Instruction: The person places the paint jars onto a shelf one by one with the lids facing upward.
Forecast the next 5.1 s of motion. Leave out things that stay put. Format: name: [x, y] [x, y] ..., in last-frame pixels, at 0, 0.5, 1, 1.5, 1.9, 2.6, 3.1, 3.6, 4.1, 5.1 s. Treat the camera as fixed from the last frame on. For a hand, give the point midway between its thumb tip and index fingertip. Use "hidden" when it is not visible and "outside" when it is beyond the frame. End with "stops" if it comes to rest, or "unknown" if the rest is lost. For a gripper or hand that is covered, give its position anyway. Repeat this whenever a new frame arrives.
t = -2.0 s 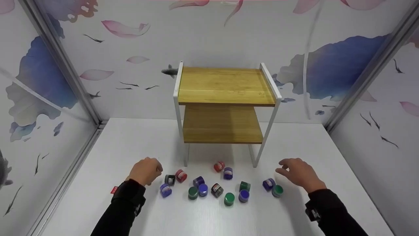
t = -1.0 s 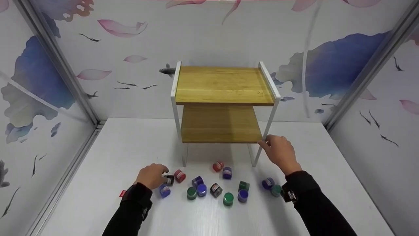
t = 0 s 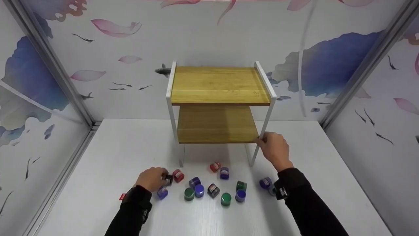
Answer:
black paint jar: [168, 180] [167, 177] [163, 173] [163, 174] [163, 174] [169, 172] [173, 170] [187, 163] [203, 156] [198, 108]
left hand: [172, 179] [172, 178] [168, 174] [170, 170] [170, 171] [178, 170] [183, 167] [196, 161] [211, 153] [207, 105]

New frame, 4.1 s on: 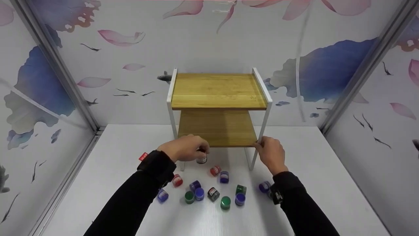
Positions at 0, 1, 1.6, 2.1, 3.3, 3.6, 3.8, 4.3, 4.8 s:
black paint jar: [202, 158] [196, 112] [186, 96] [182, 93] [181, 92] stops
left hand: [210, 156] [205, 110] [195, 93] [190, 90] [189, 88] [190, 87] [193, 89] [206, 103] [210, 124]

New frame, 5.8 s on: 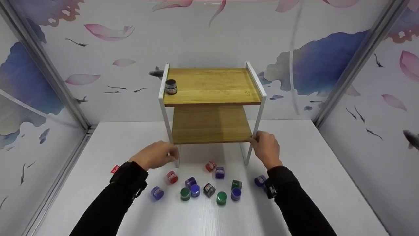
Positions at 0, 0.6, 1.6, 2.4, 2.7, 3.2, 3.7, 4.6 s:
blue paint jar: [157, 193] [157, 193] [159, 193] [163, 190] [164, 190] [166, 191] [165, 189] [168, 180]
left hand: [180, 161] [165, 180] [164, 194] [169, 191] [172, 191] [174, 193] [173, 190] [178, 179]

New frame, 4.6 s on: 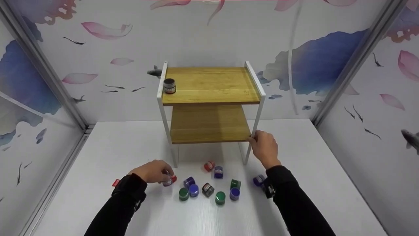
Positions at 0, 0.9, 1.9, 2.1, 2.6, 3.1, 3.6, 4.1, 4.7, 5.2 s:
blue paint jar: [167, 180] [179, 174] [189, 160] [190, 154] [192, 136] [191, 113] [187, 93] [184, 86] stops
left hand: [176, 179] [188, 175] [198, 161] [198, 155] [200, 137] [198, 113] [195, 93] [191, 85] [189, 85] [187, 86]

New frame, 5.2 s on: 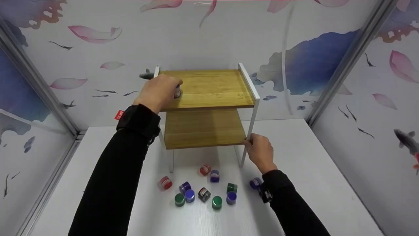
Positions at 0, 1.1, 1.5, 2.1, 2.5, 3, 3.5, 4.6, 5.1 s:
left hand: [180, 90] [187, 96] [193, 111] [196, 144] [195, 165] [183, 176] [176, 180] [174, 182] [174, 182]

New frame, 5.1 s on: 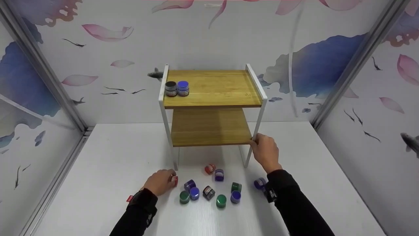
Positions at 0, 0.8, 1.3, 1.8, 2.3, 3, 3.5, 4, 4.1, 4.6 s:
red paint jar: [174, 180] [174, 177] [175, 178] [176, 177] [178, 176] [180, 172] [182, 168] [184, 165] [185, 164] [196, 158]
left hand: [179, 180] [180, 176] [182, 176] [183, 176] [185, 175] [187, 172] [189, 168] [190, 166] [191, 165] [201, 160]

